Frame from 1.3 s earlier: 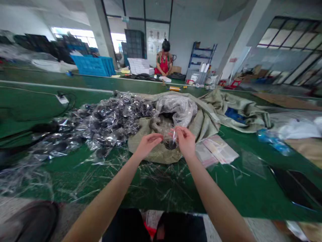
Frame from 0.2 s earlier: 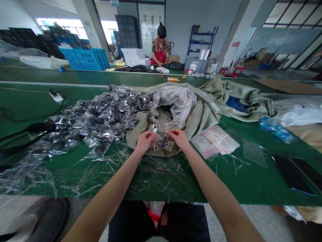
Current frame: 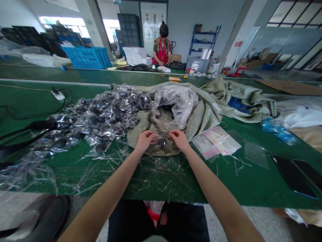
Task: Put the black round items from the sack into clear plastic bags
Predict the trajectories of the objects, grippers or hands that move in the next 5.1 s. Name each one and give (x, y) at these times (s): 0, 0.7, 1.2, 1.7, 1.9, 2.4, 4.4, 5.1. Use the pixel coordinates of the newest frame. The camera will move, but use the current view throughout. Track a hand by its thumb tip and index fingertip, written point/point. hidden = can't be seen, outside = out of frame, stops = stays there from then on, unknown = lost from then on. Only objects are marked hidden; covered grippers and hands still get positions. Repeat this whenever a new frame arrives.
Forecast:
small clear plastic bag: hidden hidden hidden hidden hidden hidden (204, 139) (210, 142)
left hand: (156, 134)/(155, 134) (154, 127)/(155, 136) (158, 136)/(156, 140) (159, 139)/(158, 143) (159, 139)/(159, 143) (158, 142)/(157, 146) (169, 109)/(167, 106) (162, 120)/(161, 117)
right hand: (169, 133)/(170, 134) (170, 134)/(169, 134) (170, 134)/(174, 133) (169, 138)/(173, 134) (169, 138)/(173, 134) (168, 142)/(171, 136) (202, 146)/(199, 147) (213, 141)/(214, 142)

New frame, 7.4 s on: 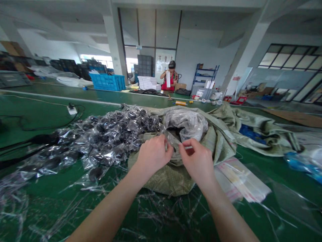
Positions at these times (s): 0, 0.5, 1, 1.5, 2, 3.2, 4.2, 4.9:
small clear plastic bag: (173, 141) (172, 138) (159, 138) (161, 141) (161, 140) (166, 140) (177, 138) (179, 139)
black round item: hidden hidden (172, 148) (176, 138) (175, 161) (178, 158) (184, 140) (183, 137)
left hand: (168, 145)/(165, 146) (171, 146)/(166, 155) (153, 138)/(151, 143) (157, 143)/(154, 145) (167, 151)/(164, 151) (176, 152)/(174, 152) (182, 154)/(180, 158) (158, 124)/(168, 135)
right hand: (181, 145)/(182, 149) (183, 146)/(184, 151) (177, 142)/(175, 144) (175, 142)/(177, 134) (176, 165)/(178, 160) (176, 162)/(174, 154) (187, 144)/(187, 143) (186, 146)/(188, 138)

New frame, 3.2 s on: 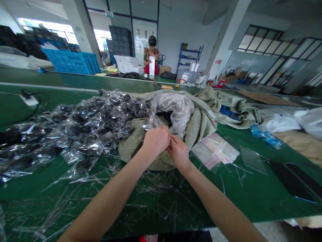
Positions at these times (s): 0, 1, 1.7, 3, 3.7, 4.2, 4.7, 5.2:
small clear plastic bag: (156, 124) (167, 120) (169, 120) (164, 113) (157, 141) (166, 146) (165, 143) (162, 142)
black round item: (170, 138) (174, 122) (173, 117) (165, 114) (158, 146) (164, 152) (159, 146) (159, 148)
left hand: (168, 132)/(165, 134) (173, 134)/(171, 138) (147, 106)/(159, 117) (158, 114)/(162, 115) (149, 137)/(154, 135) (159, 141)/(159, 141) (156, 132)/(156, 133) (156, 138)/(157, 138)
right hand: (168, 142)/(165, 135) (177, 124)/(176, 124) (177, 125)/(178, 118) (172, 120)/(174, 116) (162, 141)/(165, 138) (174, 149)/(174, 145) (174, 142)/(175, 139) (169, 145)/(170, 148)

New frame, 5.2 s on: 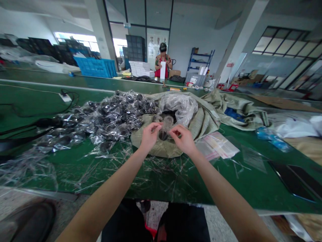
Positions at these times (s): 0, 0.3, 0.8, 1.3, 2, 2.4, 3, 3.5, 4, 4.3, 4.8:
small clear plastic bag: (166, 130) (164, 136) (163, 141) (165, 143) (165, 143) (168, 146) (167, 146) (167, 145) (168, 147) (168, 147) (167, 144)
black round item: (163, 134) (163, 137) (162, 145) (164, 147) (164, 146) (165, 147) stops
left hand: (161, 127)/(162, 128) (156, 128)/(156, 130) (159, 133)/(157, 134) (162, 132)/(160, 133) (160, 133)/(158, 134) (173, 139)/(176, 138) (172, 136)/(172, 137) (169, 131)/(170, 132) (173, 137)/(174, 136) (173, 136)/(173, 136) (146, 118)/(145, 119)
right hand: (171, 132)/(171, 134) (173, 133)/(174, 135) (170, 136)/(170, 139) (172, 137)/(171, 138) (174, 135)/(172, 137) (173, 138)/(170, 138) (173, 138)/(170, 139) (173, 139)/(170, 139) (174, 139)/(170, 139) (174, 139)/(171, 139) (175, 137)/(173, 138)

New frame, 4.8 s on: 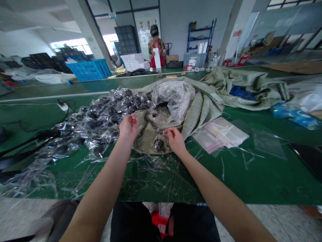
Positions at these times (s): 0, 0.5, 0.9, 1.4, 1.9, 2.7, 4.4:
left hand: (132, 115)/(131, 117) (156, 135)/(156, 136) (152, 133)/(153, 135) (152, 134)/(152, 135) (152, 138)/(153, 141) (153, 145)/(153, 142) unknown
right hand: (168, 131)/(167, 132) (168, 129)/(168, 130) (164, 134)/(165, 133) (166, 133)/(166, 133) (165, 142)/(167, 135) (167, 143)/(167, 134) (166, 133)/(165, 133)

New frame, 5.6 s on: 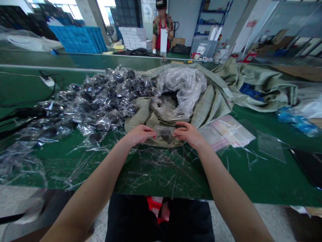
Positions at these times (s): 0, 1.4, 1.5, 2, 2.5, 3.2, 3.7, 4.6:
small clear plastic bag: (165, 134) (163, 134) (164, 134) (166, 132) (165, 129) (129, 84) hidden hidden
black round item: (166, 135) (163, 134) (164, 134) (166, 132) (165, 130) (129, 84) hidden hidden
right hand: (175, 132)/(176, 124) (171, 136)/(174, 129) (171, 136)/(173, 129) (170, 134)/(173, 128) (170, 132)/(170, 130) (161, 108)/(160, 111) (147, 99)/(146, 102) (138, 103)/(140, 105)

